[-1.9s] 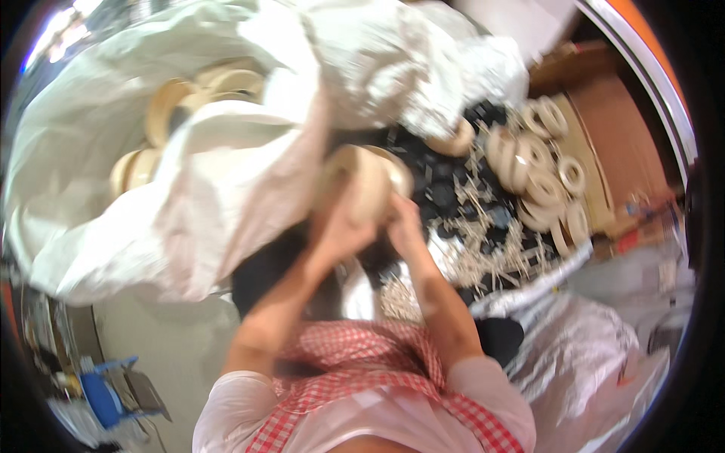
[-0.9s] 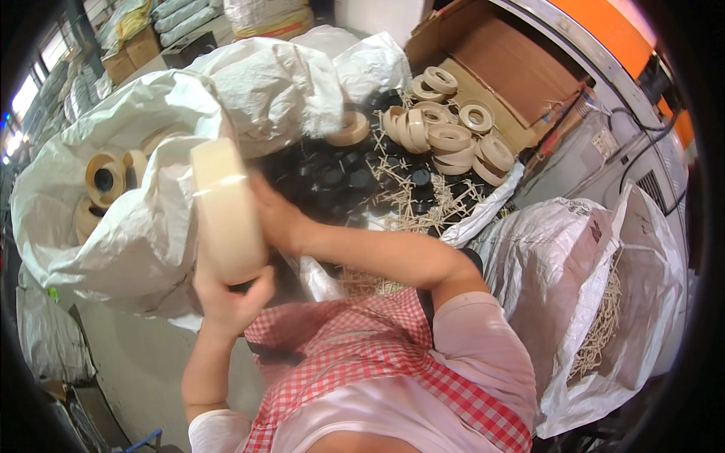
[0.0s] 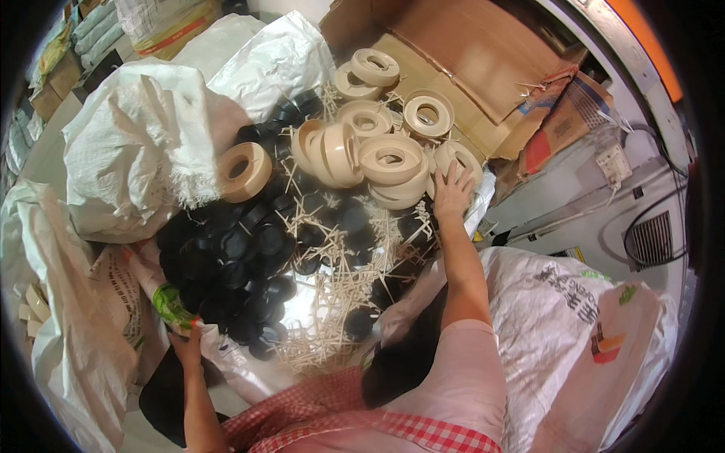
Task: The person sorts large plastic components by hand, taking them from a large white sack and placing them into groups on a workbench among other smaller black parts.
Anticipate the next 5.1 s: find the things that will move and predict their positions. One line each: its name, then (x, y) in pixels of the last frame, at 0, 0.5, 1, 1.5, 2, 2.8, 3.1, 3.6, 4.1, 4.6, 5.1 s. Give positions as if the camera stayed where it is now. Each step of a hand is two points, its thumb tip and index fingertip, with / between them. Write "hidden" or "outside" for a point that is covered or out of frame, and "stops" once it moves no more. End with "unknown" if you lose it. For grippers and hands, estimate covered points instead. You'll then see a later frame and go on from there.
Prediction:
pair of beige plastic rings: (457, 168) (458, 167) (319, 284) (307, 300) (307, 300) (307, 300) (307, 300) (307, 300) (307, 300) hidden hidden
beige plastic ring: (428, 116) (428, 116) (428, 116) (428, 116) (428, 116) (423, 144) (420, 146) (415, 148) (413, 152) (380, 146) hidden
beige plastic ring: (365, 121) (365, 121) (365, 121) (365, 121) (365, 121) (365, 121) (365, 121) (365, 121) (358, 152) (332, 230) (351, 249)
left hand: (193, 325)/(170, 329) (198, 329)/(177, 332) (196, 326)/(178, 330) (196, 336)/(179, 339) (200, 338)/(181, 338) (199, 333)/(181, 338) (198, 337)/(179, 341) (198, 337)/(179, 339) (199, 336)/(179, 339) (198, 335)/(179, 340) (197, 346)/(177, 346)
right hand: (441, 194)/(441, 167) (438, 187)/(435, 162) (317, 295)/(313, 281) (384, 164)/(404, 127) (392, 169)/(399, 158) (396, 144)/(414, 137) (387, 154)/(419, 141) (383, 155)/(413, 144) (386, 164)/(412, 151) (341, 189)/(346, 187) (356, 108)/(350, 83)

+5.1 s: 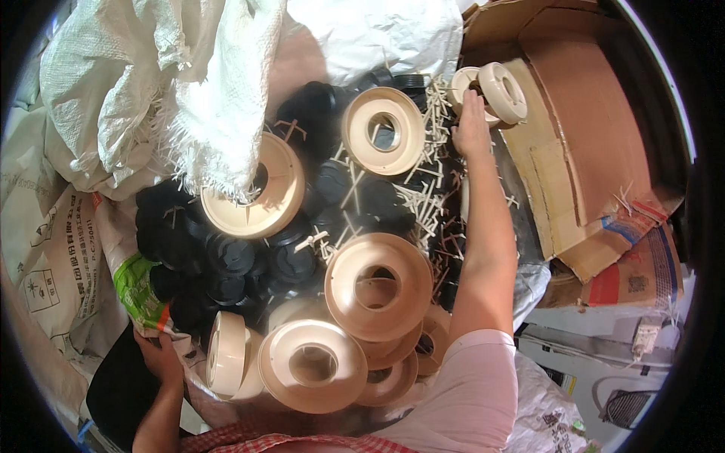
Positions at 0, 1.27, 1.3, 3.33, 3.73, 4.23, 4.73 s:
beige plastic ring: (502, 93) (432, 199) (427, 205) (444, 264) stops
beige plastic ring: hidden hidden hidden (197, 382) (180, 369) (199, 374) (201, 379)
left hand: (158, 332)/(135, 323) (167, 323)/(144, 319) (167, 320)/(145, 317) (232, 413)/(200, 375) (215, 401)/(185, 362) (221, 407)/(195, 371) (233, 421)/(207, 378)
right hand: (460, 125)/(469, 94) (455, 197)/(451, 190) (449, 205)/(448, 197) (273, 452)/(268, 445) (354, 371)/(365, 353) (458, 299)/(470, 292) (435, 278)/(480, 256)

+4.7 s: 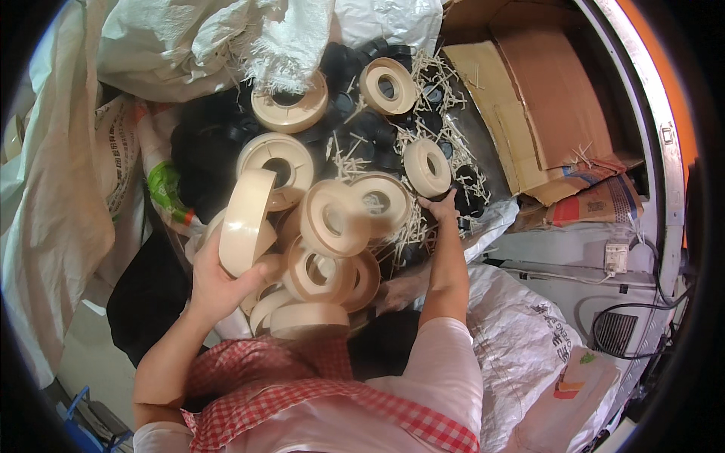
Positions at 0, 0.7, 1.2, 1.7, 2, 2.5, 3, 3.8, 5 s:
beige plastic ring: (246, 221) (256, 218) (277, 236) (273, 259) (270, 282) (278, 265) (259, 245) (249, 194) (197, 177)
black plastic cap: hidden (393, 247) (302, 237) (288, 256) (285, 256) (280, 257) (274, 257) (265, 215) (197, 174)
left hand: (266, 267)/(249, 223) (268, 256)/(251, 210) (287, 268)/(286, 237) (280, 281)/(288, 245) (275, 267)/(290, 249) (286, 290)/(287, 252) (274, 280)/(279, 241) (251, 228)/(249, 192) (299, 229)/(288, 183)
right hand: (423, 206)/(460, 192) (399, 249)/(411, 242) (307, 248)/(319, 236) (286, 267)/(299, 236) (303, 294)/(282, 280) (291, 277)/(286, 244) (279, 260)/(304, 212) (260, 221)/(273, 174) (401, 159)/(405, 143)

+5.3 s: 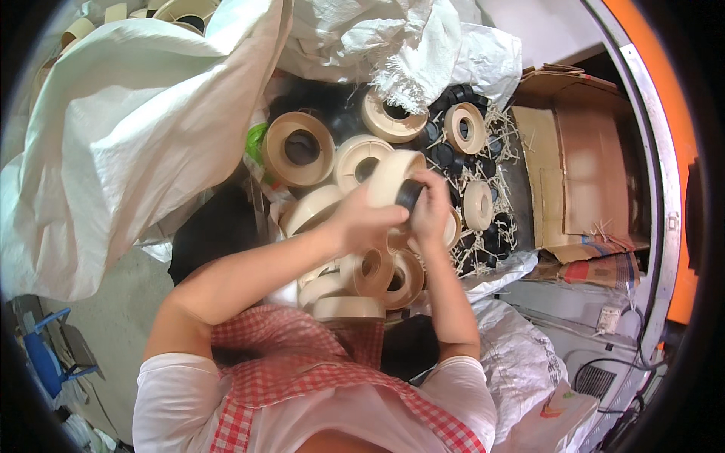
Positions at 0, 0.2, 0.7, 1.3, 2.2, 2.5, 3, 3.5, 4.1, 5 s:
beige plastic ring: (393, 183) (390, 177) (381, 178) (359, 206) (368, 177) (306, 146) stops
beige plastic ring: (362, 164) (362, 164) (362, 164) (362, 164) (363, 166) (363, 167) (353, 164) (378, 171) (374, 208) (389, 195)
black plastic cap: (409, 196) (404, 194) hidden hidden hidden (308, 144) stops
black plastic cap: hidden hidden hidden hidden hidden hidden hidden (464, 185) (391, 207) hidden
left hand: (404, 214)/(401, 177) (396, 213)/(393, 174) (389, 220)/(392, 185) (382, 213)/(385, 196) (369, 201)/(369, 153) (295, 142)/(277, 113) (373, 177)/(367, 167) (385, 208)/(378, 162) (387, 220)/(402, 190) (389, 231)/(403, 202)
right hand: (426, 183)/(430, 166) (399, 194)/(403, 170) (384, 204)/(394, 179) (372, 234)/(369, 196) (379, 202)/(375, 188) (378, 171)/(405, 149) (392, 194)/(398, 172) (470, 186)/(473, 179) (376, 233)/(387, 193) (382, 232)/(391, 200)

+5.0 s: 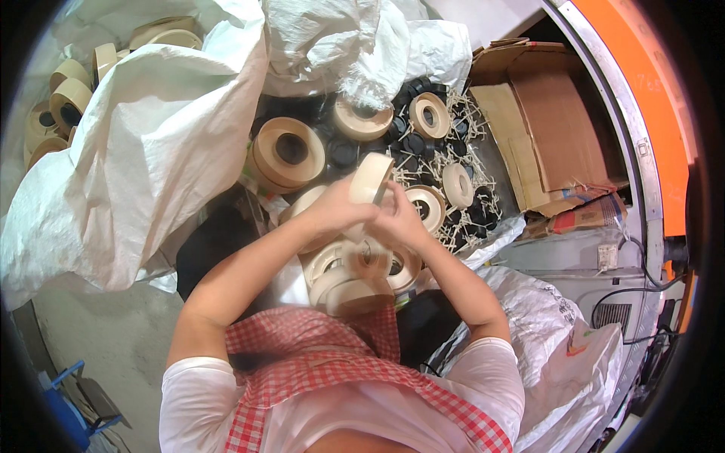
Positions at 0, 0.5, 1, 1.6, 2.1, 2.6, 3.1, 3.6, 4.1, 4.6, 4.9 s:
beige plastic ring: (370, 182) (381, 189) (307, 146) (298, 149) stops
beige plastic ring: hidden hidden (392, 211) (362, 198) (386, 191) (399, 195) (367, 222) (395, 191) (402, 195) (389, 199) (383, 202)
black plastic cap: hidden hidden hidden (465, 215) (467, 213) (397, 186) (376, 234) hidden hidden hidden hidden
left hand: (377, 209)/(384, 184) (375, 224)/(372, 184) (307, 148)/(286, 116) (359, 205)/(343, 177) (359, 190)/(360, 167) (391, 235)/(394, 184) (391, 217)/(398, 203) (398, 219)/(397, 185) (401, 224)/(405, 193) (398, 221)/(395, 204) (396, 229)/(393, 218)
right hand: (371, 216)/(373, 187) (376, 196)/(371, 180) (381, 229)/(395, 201) (453, 213)/(450, 222) (447, 214)/(453, 217) (393, 207)/(392, 184) (381, 245)/(384, 217) (396, 217)/(407, 185) (401, 219)/(400, 200) (389, 233)/(392, 207) (384, 230)/(385, 218)

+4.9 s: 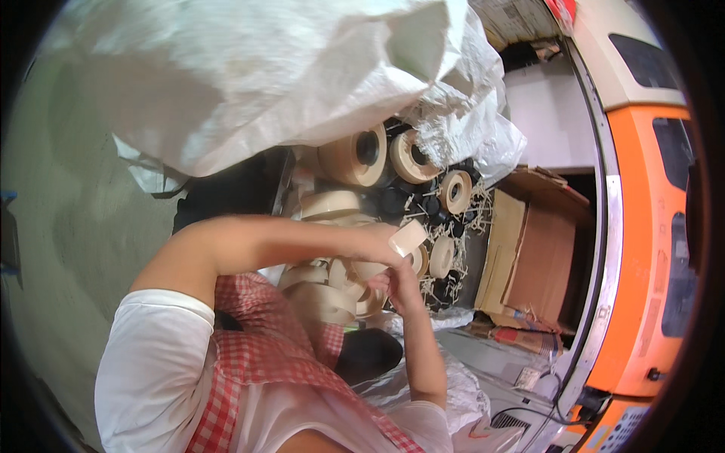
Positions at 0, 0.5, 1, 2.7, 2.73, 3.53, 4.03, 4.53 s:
beige plastic ring: (403, 241) (395, 167) (406, 181) stops
beige plastic ring: hidden (410, 260) (403, 268) (395, 252) (392, 255) (408, 245) (414, 250) (414, 251)
left hand: (407, 269)/(403, 258) (402, 178)/(391, 136) (394, 213)/(402, 197) (409, 256)/(408, 241) (408, 253)/(403, 244) (401, 268)/(404, 251) (406, 275)/(411, 257) (404, 275)/(406, 260)
right hand: (385, 263)/(388, 253) (395, 256)/(401, 249) (399, 269)/(404, 260) (382, 275)/(394, 253) (382, 280)/(394, 257) (393, 265)/(401, 249) (385, 265)/(406, 238) (392, 266)/(415, 245)

